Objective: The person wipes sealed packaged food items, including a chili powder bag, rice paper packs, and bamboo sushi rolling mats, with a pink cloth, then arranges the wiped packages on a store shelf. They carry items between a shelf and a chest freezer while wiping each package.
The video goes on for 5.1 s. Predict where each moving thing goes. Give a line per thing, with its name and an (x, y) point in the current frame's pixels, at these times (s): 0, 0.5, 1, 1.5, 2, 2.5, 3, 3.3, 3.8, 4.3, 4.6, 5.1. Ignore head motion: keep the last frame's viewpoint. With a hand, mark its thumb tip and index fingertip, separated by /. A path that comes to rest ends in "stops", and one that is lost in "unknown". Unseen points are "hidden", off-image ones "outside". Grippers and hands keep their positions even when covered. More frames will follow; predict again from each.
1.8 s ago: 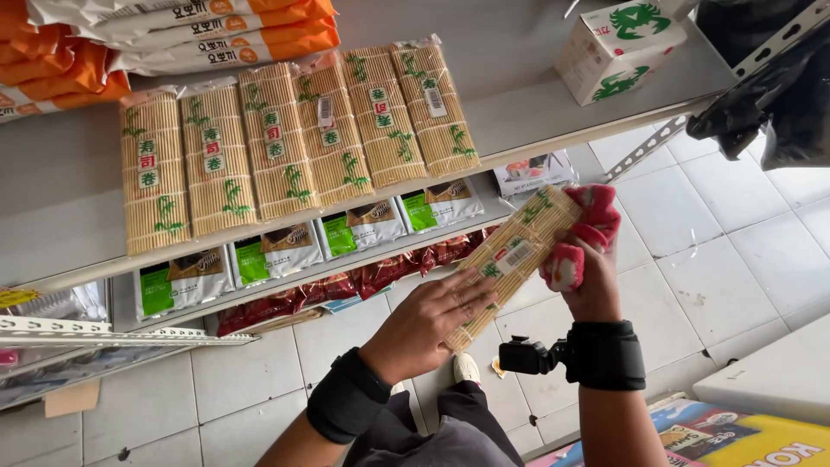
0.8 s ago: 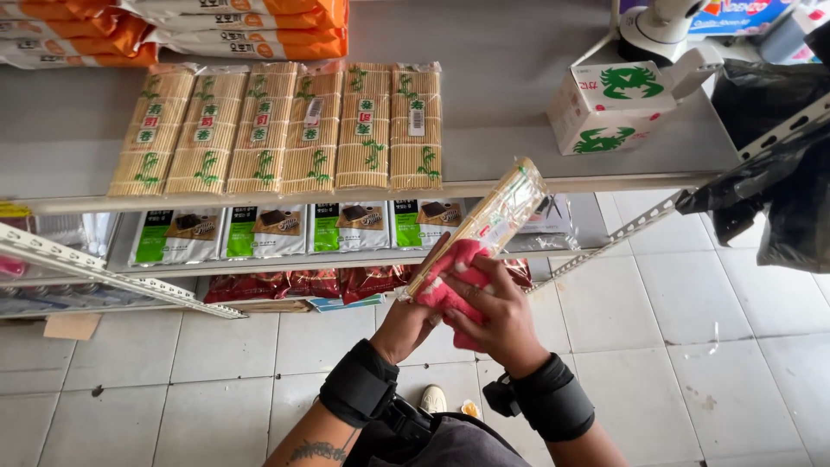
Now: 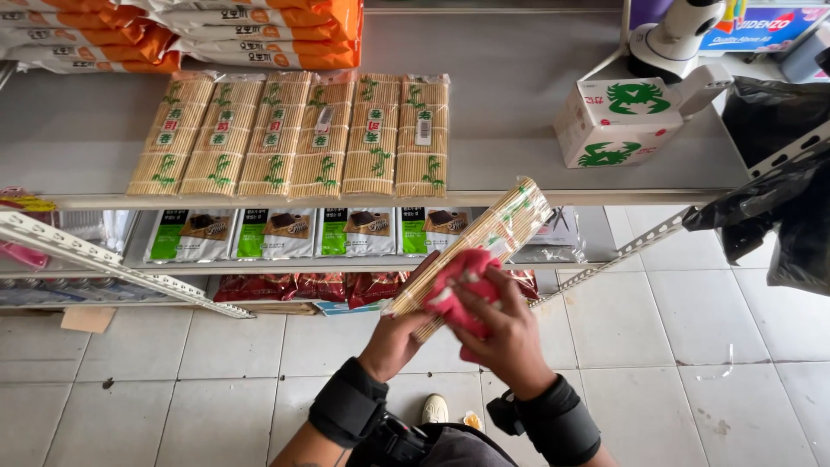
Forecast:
pink floral cloth: (464, 291) (601, 324) (629, 354) (615, 349) (650, 365) (658, 380) outside outside hidden hidden outside outside
packaged bamboo sushi mat: (473, 253) (480, 177) (485, 167) (483, 166) (477, 140) (473, 132) (468, 126) stops
left hand: (431, 319)/(440, 290) (492, 218)/(461, 190) (514, 222)/(456, 192) (476, 243)/(474, 209) (481, 203)/(500, 185) (474, 194)/(495, 174) (605, 383)/(628, 379) outside outside outside outside (581, 438)/(631, 438)
right hand: (453, 328)/(454, 289) (586, 326)/(608, 297) (617, 353)/(643, 326) (606, 346)/(630, 319) (633, 370)/(654, 343) (643, 382)/(667, 356) outside outside unknown

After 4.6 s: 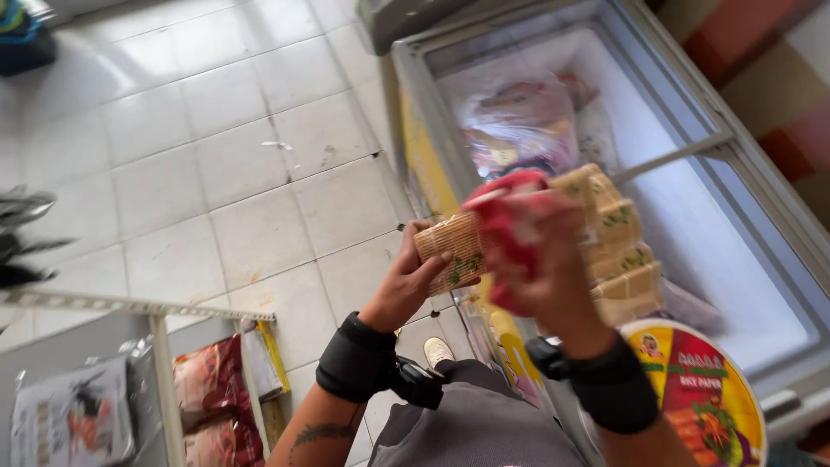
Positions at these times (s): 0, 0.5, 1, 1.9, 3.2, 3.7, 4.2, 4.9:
pink floral cloth: (510, 236) (278, 276) outside (173, 416) (80, 388) (167, 318) (206, 293) (205, 294)
packaged bamboo sushi mat: (464, 246) (255, 360) (181, 453) outside outside outside outside outside
left hand: (446, 256)/(443, 219) (234, 447)/(226, 395) outside outside outside outside outside outside
right hand: (504, 259)/(525, 206) (281, 287)/(250, 254) outside (193, 439)/(153, 424) (81, 385)/(22, 381) (141, 315)/(120, 302) (184, 287)/(165, 276) (186, 286)/(169, 277)

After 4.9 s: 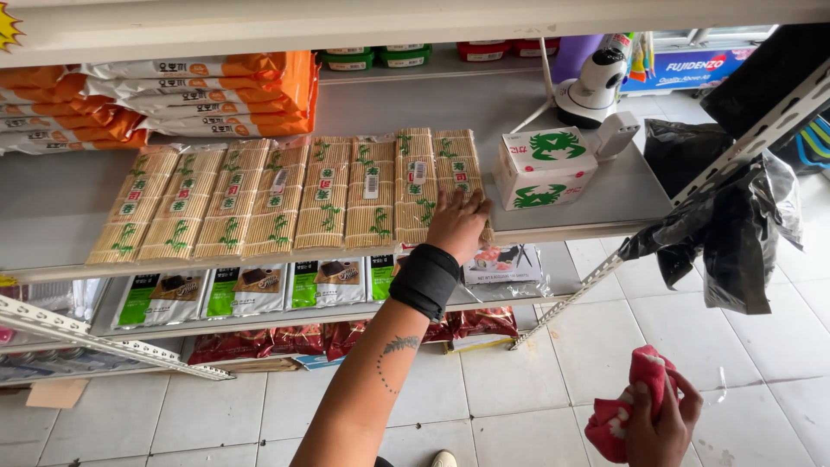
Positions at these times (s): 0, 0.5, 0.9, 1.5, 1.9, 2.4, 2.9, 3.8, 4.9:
pink floral cloth: (632, 400) (633, 461) outside outside hidden hidden outside (494, 360) (159, 328)
packaged bamboo sushi mat with paddle: outside outside outside outside outside outside outside (415, 367) (223, 324)
left hand: (484, 242)/(488, 200) (508, 298)/(522, 226) outside outside outside outside outside (288, 392)/(336, 354) (120, 375)/(153, 352)
right hand: (645, 386)/(653, 369) (659, 445)/(680, 431) outside outside unknown

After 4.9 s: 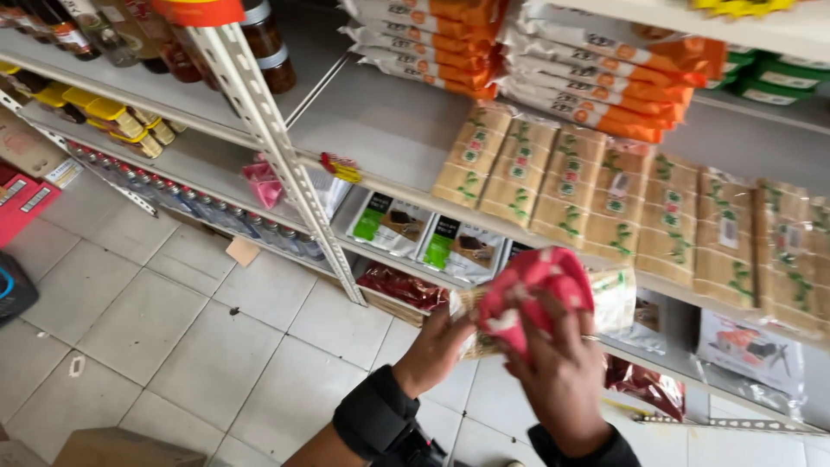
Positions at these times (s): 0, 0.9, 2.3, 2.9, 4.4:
pink floral cloth: (534, 296) (643, 423) (660, 414) (642, 449) hidden
packaged bamboo sushi mat with paddle: (551, 309) (443, 149) (463, 139) (468, 129) (468, 129)
left hand: (471, 317)/(489, 306) (430, 194)/(419, 176) (469, 208)/(448, 170) (484, 226)/(467, 167) outside
right hand: (512, 338)/(531, 306) (642, 421)/(656, 421) (654, 413)/(671, 410) (642, 445)/(671, 442) unknown

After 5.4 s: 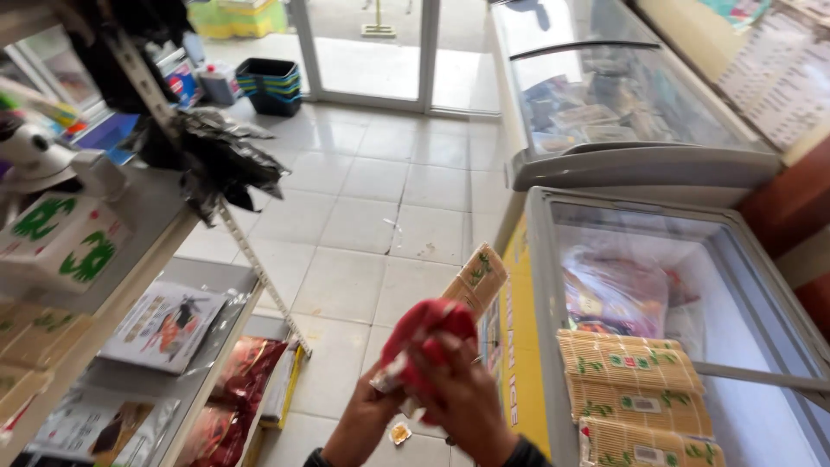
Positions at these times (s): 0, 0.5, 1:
pink floral cloth: (428, 344) (368, 383) outside
packaged bamboo sushi mat: (460, 301) (321, 407) outside
left hand: (410, 388)/(414, 351) (296, 457)/(315, 429) outside
right hand: (428, 373)/(427, 337) (344, 362)/(347, 361) outside

